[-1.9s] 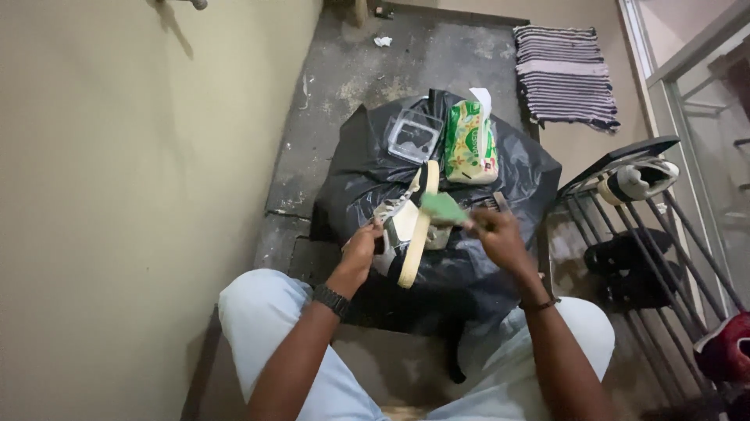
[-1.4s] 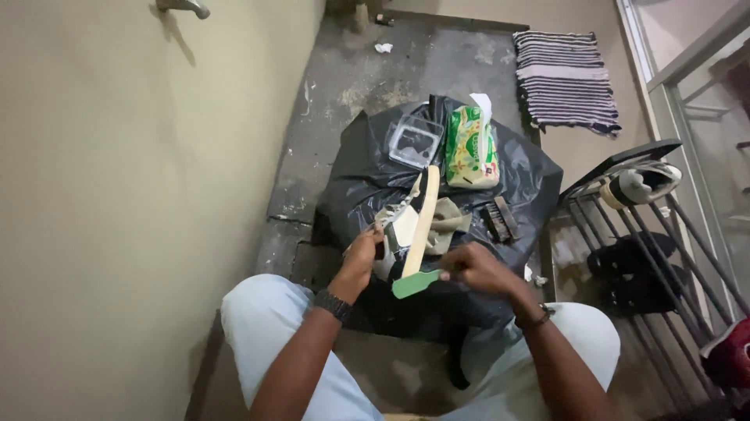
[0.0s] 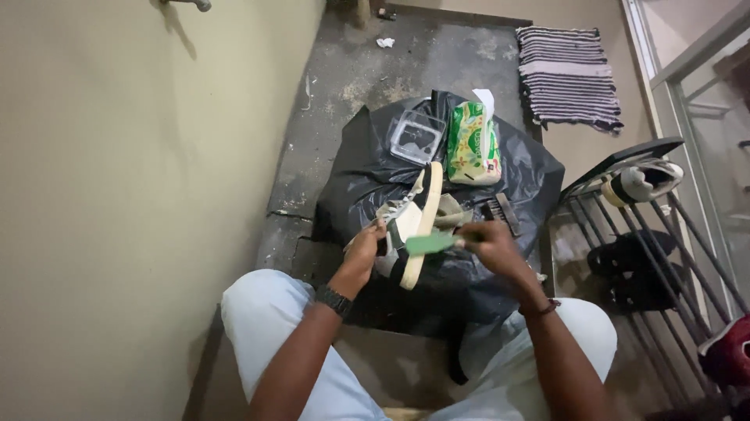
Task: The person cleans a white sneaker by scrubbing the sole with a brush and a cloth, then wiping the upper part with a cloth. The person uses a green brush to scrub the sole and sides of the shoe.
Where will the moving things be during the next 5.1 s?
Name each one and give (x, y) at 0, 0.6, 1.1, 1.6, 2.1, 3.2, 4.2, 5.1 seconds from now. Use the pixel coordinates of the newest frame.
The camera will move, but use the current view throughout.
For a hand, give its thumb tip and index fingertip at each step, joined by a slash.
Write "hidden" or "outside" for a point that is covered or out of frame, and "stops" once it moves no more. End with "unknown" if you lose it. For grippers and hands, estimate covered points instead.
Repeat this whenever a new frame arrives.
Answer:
green scrub brush: (438, 243) (438, 221) (417, 247) (443, 212) (429, 245) (444, 209) (444, 230) (432, 242)
left hand: (386, 222)/(367, 225) (390, 221)/(379, 219) (392, 220)/(395, 218) (397, 219)/(395, 219) (396, 216)/(391, 215) (402, 202)/(405, 220) (392, 214)/(387, 214) (384, 214)/(381, 214)
right hand: (454, 248)/(454, 240) (442, 235)/(449, 228) (436, 251)/(439, 254) (456, 225)/(463, 228) (449, 251)/(448, 250) (457, 228)/(459, 227) (456, 235)/(462, 235) (451, 246)/(457, 248)

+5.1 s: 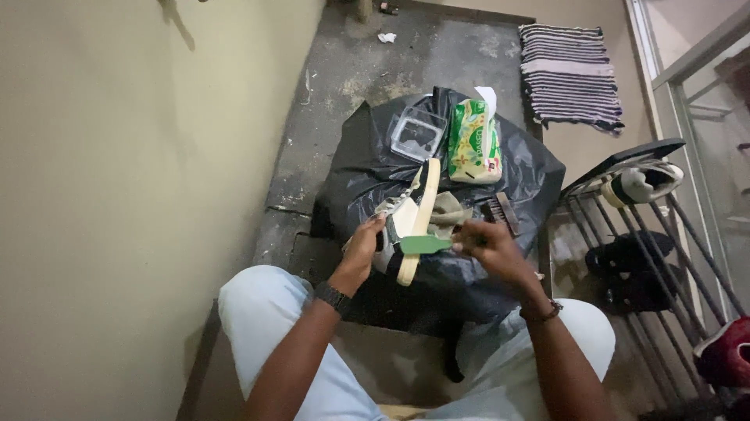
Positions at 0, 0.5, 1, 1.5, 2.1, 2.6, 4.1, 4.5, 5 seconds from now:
white and black sneaker with cream sole: (408, 221) (407, 223) (414, 227) (422, 229) (392, 207) (387, 210) (394, 205) (416, 230) (380, 192)
green scrub brush: (432, 244) (454, 206) (437, 219) (441, 215) (494, 206) (462, 200) (457, 219) stops
beige cleaning cloth: (445, 215) (445, 215) (445, 215) (445, 215) (445, 215) (445, 215) (399, 246) (418, 211) (413, 244)
left hand: (384, 214)/(380, 214) (391, 210)/(382, 213) (395, 207)/(381, 211) (408, 215)/(406, 212) (367, 201)/(373, 203) (362, 201)/(362, 197) (371, 200)/(382, 217) (397, 217)/(404, 235) (356, 187)/(369, 191)
right hand: (451, 248)/(457, 250) (472, 219)/(474, 213) (448, 231)/(452, 223) (452, 227)/(457, 225) (506, 229)/(506, 215) (451, 233)/(451, 219) (394, 266)/(389, 245) (437, 217)/(435, 193) (395, 259)/(388, 243)

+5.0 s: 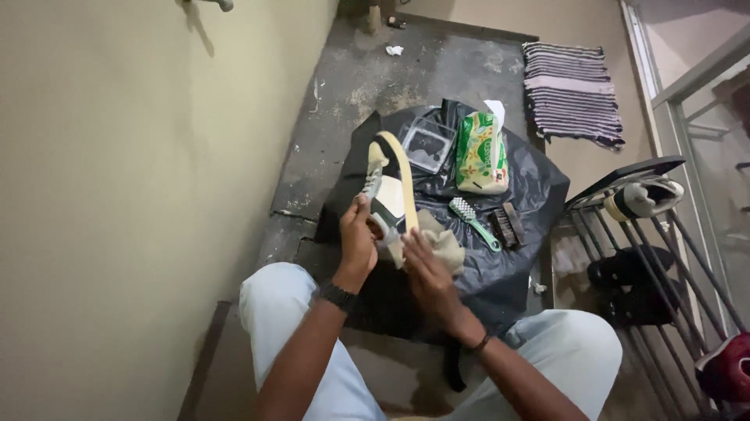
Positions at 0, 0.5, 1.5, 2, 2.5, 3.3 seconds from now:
white and black sneaker with cream sole: (389, 196) (426, 236) (423, 234) (403, 207) (410, 224) (401, 196)
beige cleaning cloth: (436, 243) (449, 207) (456, 216) (448, 254) (437, 246) (437, 252)
left hand: (366, 192)/(378, 195) (402, 219)/(414, 221) (400, 217)/(410, 233) (379, 204)/(387, 203) (384, 206)/(392, 205) (414, 228)/(400, 205)
right hand: (404, 263)/(397, 246) (453, 209)/(452, 190) (458, 214)/(464, 192) (411, 261)/(402, 252) (426, 246)/(420, 231) (462, 227)/(463, 213)

